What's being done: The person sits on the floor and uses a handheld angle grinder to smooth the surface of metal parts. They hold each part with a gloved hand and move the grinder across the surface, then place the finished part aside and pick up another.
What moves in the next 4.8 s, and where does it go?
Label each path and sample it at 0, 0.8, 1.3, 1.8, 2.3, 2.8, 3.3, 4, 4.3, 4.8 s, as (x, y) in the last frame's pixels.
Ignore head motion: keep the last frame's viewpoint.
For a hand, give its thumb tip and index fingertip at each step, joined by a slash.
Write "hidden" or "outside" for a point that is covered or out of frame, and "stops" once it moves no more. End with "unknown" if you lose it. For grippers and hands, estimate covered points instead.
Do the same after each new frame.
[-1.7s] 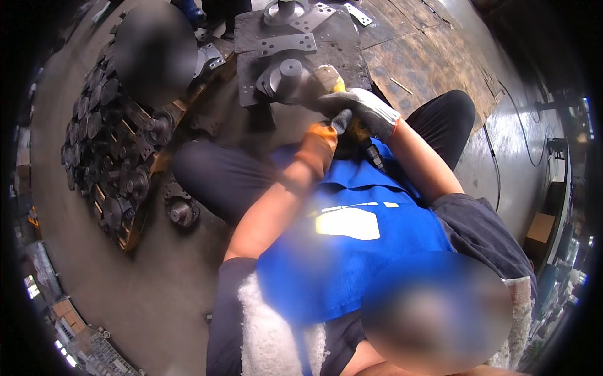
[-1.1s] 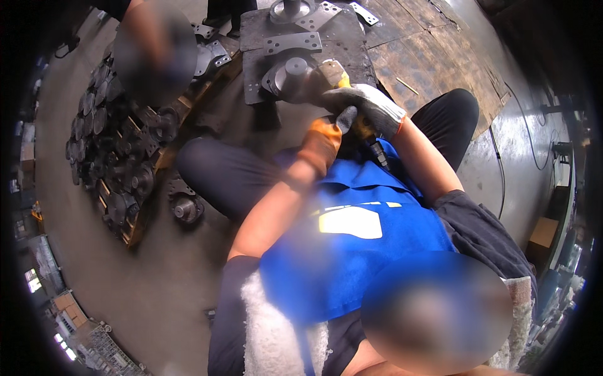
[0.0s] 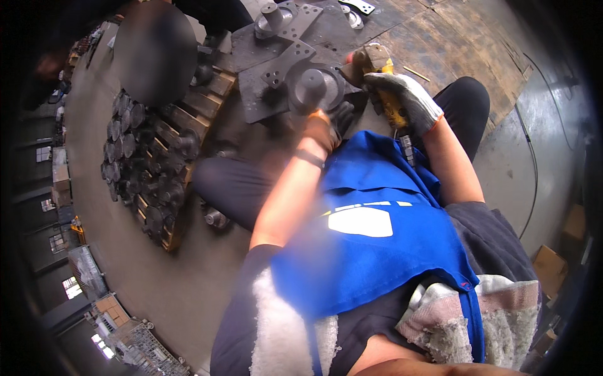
yellow pneumatic angle grinder: (386, 86) (396, 88) (391, 89) (385, 97) (386, 103) (391, 94) (410, 88) (385, 102) (375, 100) (376, 92)
metal hub casting with drilled plate: (307, 83) (319, 75) (318, 75) (318, 75) (318, 75) (318, 75) (314, 79) (306, 84) stops
left hand: (323, 100)/(338, 102) (348, 103)/(355, 111) (376, 99)/(395, 105) (377, 105)/(394, 107) (380, 126)/(384, 118) (374, 121)/(370, 107) (295, 67)/(276, 63) (351, 112)/(350, 118) (373, 115)/(380, 104) (384, 113)/(382, 103)
right hand: (375, 76)/(369, 87) (392, 75)/(377, 81) (386, 89)/(375, 88) (376, 102)/(367, 100) (372, 105)/(369, 108) (382, 99)/(374, 100) (404, 81)/(393, 84) (370, 103)/(367, 109) (365, 101)/(352, 101) (362, 91)/(356, 96)

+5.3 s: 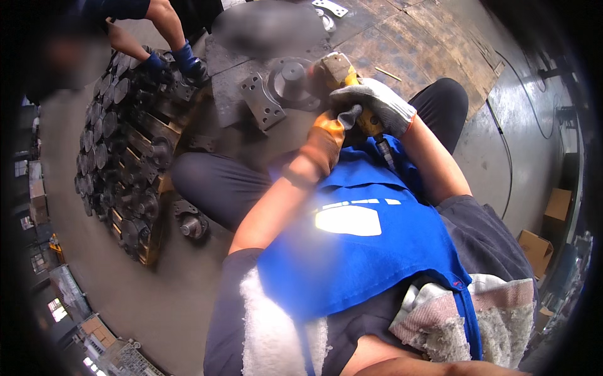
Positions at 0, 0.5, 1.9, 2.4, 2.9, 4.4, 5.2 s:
yellow pneumatic angle grinder: (354, 94) (348, 104) (346, 101) (346, 97) (346, 105) (343, 103) (342, 101)
left hand: (359, 114)/(355, 103) (350, 129)/(353, 114) (353, 129)/(359, 113) (360, 117)/(354, 104) (363, 125)/(351, 111) (357, 115)/(351, 110) (359, 113)/(347, 113)
right hand: (344, 99)/(333, 102) (336, 106)/(330, 105) (333, 101)/(328, 103) (337, 101)/(328, 103) (338, 114)/(329, 111) (336, 108)/(325, 107) (333, 105)/(323, 107)

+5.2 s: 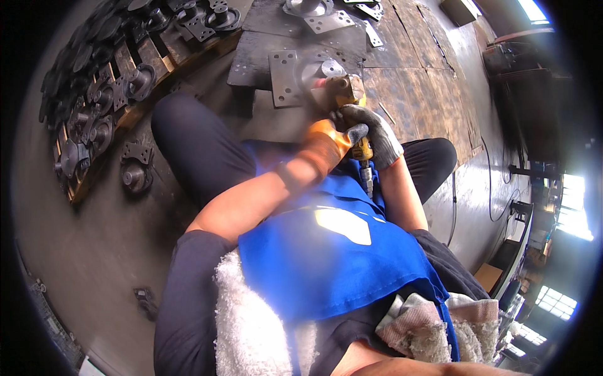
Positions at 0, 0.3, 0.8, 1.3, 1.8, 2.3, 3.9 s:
yellow pneumatic angle grinder: (356, 115) (357, 117) (360, 117) (364, 120) (363, 119) (364, 120) (373, 117)
left hand: (365, 131)/(349, 127) (361, 131)/(355, 125) (369, 132)/(360, 125) (373, 141)/(367, 127) (370, 138)/(367, 126) (371, 143)/(367, 129) (359, 144)/(370, 132)
right hand: (351, 114)/(338, 111) (351, 114)/(340, 112) (356, 118)/(345, 115) (359, 120)/(348, 117) (359, 120)/(347, 117) (361, 119)/(349, 115) (377, 107)/(362, 104)

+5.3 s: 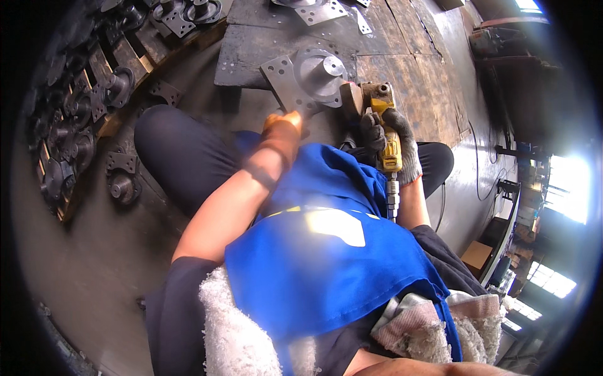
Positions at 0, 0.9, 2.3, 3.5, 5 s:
yellow pneumatic angle grinder: (384, 125) (378, 105) (373, 103) (383, 107) (389, 122)
metal hub casting with drilled plate: (309, 79) (314, 79) (314, 79) (314, 79) (272, 74)
left hand: (298, 118)/(294, 123) (354, 145)/(371, 120) (360, 137)/(368, 120) (365, 146)/(372, 133) (240, 74)/(233, 81)
right hand: (393, 114)/(369, 110) (384, 91)/(363, 90) (376, 93)/(362, 94) (385, 99)/(375, 95) (384, 117)/(371, 117)

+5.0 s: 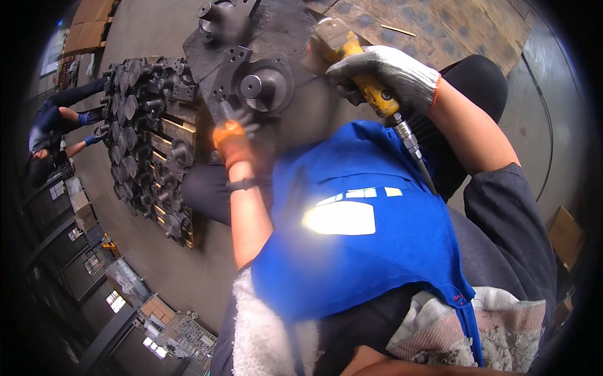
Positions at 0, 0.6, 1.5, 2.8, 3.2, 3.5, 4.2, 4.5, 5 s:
yellow pneumatic angle grinder: (360, 68) (360, 52) (335, 82) (296, 103) (302, 106) (293, 104) (309, 71) (313, 67) (298, 91)
metal hub casting with drilled plate: (256, 85) (254, 86) (247, 88) (239, 103) stops
left hand: (230, 107)/(236, 109) (248, 112)/(257, 115) (250, 98)/(231, 79) (326, 116)/(323, 97) (319, 123)/(320, 100) (315, 117)/(314, 100) (341, 92)/(335, 65) (332, 111)/(323, 86) (315, 118)/(299, 99)
right hand: (340, 70)/(338, 76) (342, 48)/(335, 59) (314, 92)/(326, 99) (298, 129)/(280, 123) (307, 126)/(294, 120) (295, 116)/(288, 118) (294, 94)/(292, 87) (311, 60)/(300, 62) (302, 68)/(282, 86)

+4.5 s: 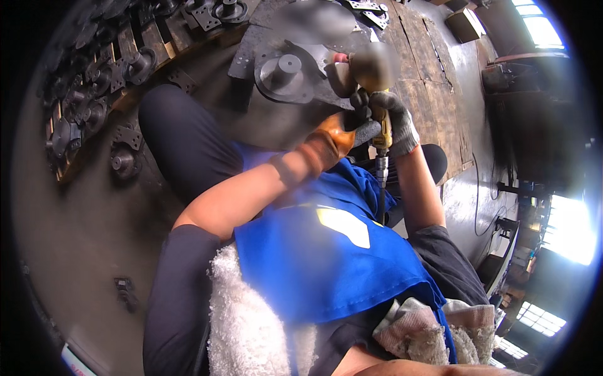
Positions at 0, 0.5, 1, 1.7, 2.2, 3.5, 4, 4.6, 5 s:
yellow pneumatic angle grinder: (376, 102) (355, 105) (342, 104) (335, 99) (339, 98) (340, 96) (343, 92) (360, 103) (329, 104)
left hand: (368, 134)/(373, 116) (354, 129)/(347, 110) (348, 131)/(325, 105) (342, 127)/(311, 111) (346, 121)/(315, 111) (347, 119)/(318, 105) (352, 118)/(329, 99) (290, 108)/(292, 127) (311, 134)/(309, 145)
right hand: (376, 97)/(359, 90) (368, 96)/(350, 93) (350, 90)/(334, 86) (348, 86)/(334, 86) (347, 82)/(332, 79) (347, 79)/(332, 81) (348, 78)/(333, 79) (369, 90)/(355, 87) (347, 90)/(333, 90)

